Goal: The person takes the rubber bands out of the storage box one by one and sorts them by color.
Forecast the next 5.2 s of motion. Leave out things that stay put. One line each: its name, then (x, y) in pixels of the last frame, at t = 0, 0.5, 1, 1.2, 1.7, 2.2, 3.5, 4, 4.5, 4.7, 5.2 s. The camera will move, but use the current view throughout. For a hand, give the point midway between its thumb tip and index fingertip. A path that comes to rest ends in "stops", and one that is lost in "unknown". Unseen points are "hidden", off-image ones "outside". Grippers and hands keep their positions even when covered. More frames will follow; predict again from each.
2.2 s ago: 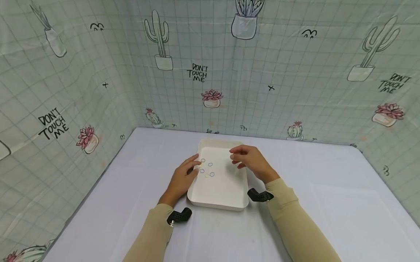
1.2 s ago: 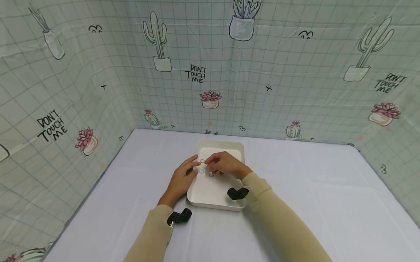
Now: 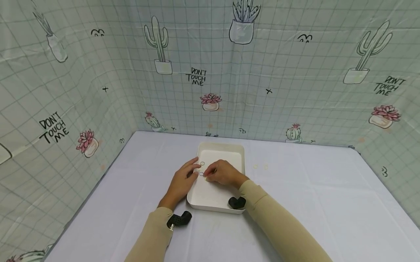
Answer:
yellow rubber band: (205, 178) (205, 178) (207, 177) (208, 174) (209, 167) (222, 160) (257, 161) (261, 162) (266, 163) (268, 163) (272, 164)
right hand: (208, 177) (208, 177) (209, 176) (210, 173) (211, 165) (225, 159) (257, 158) (262, 159) (267, 160) (269, 160) (273, 160)

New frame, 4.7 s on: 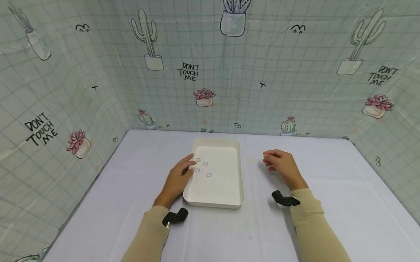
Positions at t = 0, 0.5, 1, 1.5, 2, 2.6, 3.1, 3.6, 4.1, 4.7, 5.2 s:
yellow rubber band: (263, 157) (267, 159) (269, 160) stops
right hand: (264, 154) (268, 155) (270, 157) (271, 158) (272, 158) (270, 159) (272, 159) (271, 160) (271, 159) (273, 158) (274, 157)

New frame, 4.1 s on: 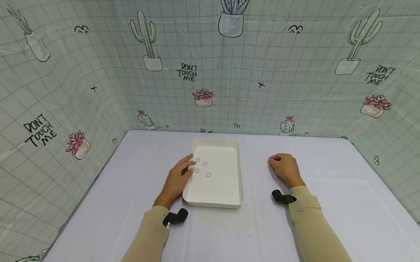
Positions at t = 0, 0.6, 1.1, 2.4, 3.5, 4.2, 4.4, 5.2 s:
right hand: (270, 159) (272, 158) (273, 157) (256, 152) (220, 150) (203, 160) (201, 161) (197, 162)

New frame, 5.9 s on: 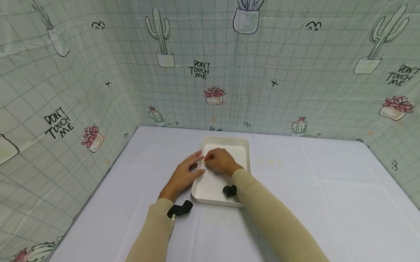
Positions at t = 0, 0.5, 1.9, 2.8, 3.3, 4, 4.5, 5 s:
yellow rubber band: (205, 162) (207, 157) (229, 151) (260, 155) (277, 158) (286, 161) stops
right hand: (207, 161) (210, 157) (230, 149) (261, 153) (277, 155) (286, 159) stops

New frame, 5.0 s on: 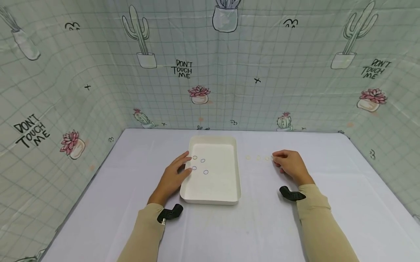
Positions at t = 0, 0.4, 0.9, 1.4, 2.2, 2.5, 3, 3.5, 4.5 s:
right hand: (273, 157) (273, 157) (275, 156) (274, 156) (275, 151) (265, 150) (250, 149) (235, 141) (209, 147)

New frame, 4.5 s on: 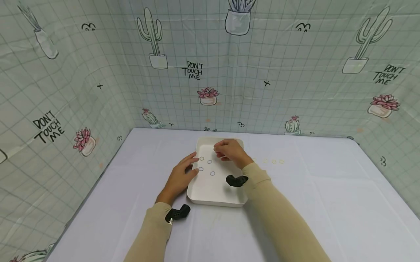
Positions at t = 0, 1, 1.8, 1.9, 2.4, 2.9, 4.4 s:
pale yellow rubber band: (206, 157) (206, 157) (205, 158) (205, 158) (206, 157) (209, 155) (211, 146)
right hand: (216, 148) (207, 154) (206, 158) (207, 158) (209, 155) (211, 152) (214, 144)

